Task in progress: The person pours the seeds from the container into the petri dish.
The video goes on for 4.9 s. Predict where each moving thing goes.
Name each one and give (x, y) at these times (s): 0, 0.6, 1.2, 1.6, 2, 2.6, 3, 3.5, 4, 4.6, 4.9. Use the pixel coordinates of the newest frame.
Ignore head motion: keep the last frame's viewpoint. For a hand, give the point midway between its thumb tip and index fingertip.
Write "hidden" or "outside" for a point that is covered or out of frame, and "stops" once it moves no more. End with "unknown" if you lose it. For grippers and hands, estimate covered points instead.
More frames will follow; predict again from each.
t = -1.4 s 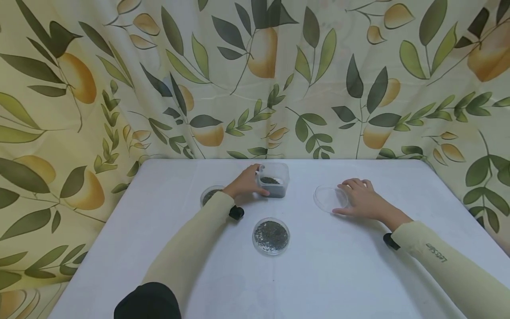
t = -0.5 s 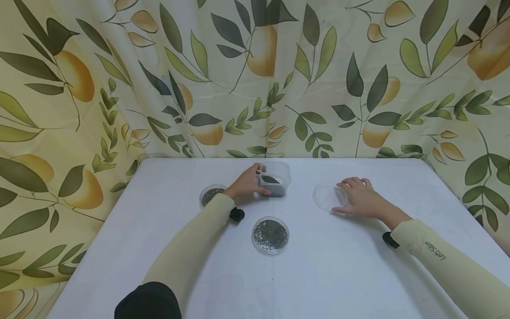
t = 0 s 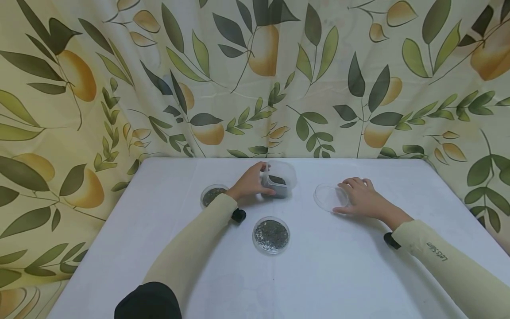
clear square plastic seed container: (278, 179) (281, 180) (284, 180) (289, 178) (297, 174) (305, 169) (309, 169) (316, 172) (320, 173) stops
left hand: (282, 179) (285, 179) (287, 180) (292, 177) (301, 172) (308, 167) (313, 167) (319, 169) (323, 170) stops

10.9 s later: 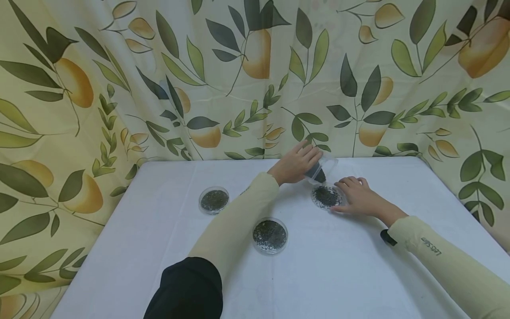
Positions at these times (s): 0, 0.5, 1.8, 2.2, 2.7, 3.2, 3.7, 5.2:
clear square plastic seed container: (320, 169) (318, 174) (315, 176) (305, 173) (296, 172) (288, 172) (282, 171) (276, 171)
left hand: (323, 163) (320, 167) (318, 172) (308, 170) (298, 170) (289, 169) (282, 170) (319, 170)

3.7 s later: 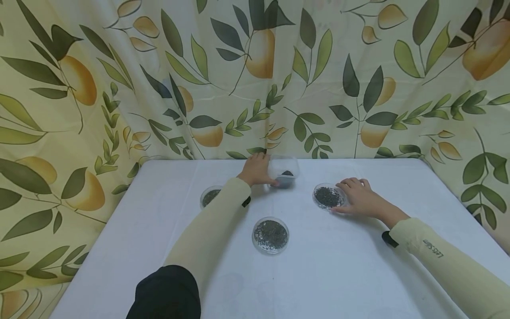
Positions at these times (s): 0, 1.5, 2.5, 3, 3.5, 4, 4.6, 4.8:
clear round petri dish lid: hidden hidden hidden (360, 199) (360, 201) (362, 195) (345, 189) (339, 190)
left hand: (284, 170) (321, 171) (330, 193) stops

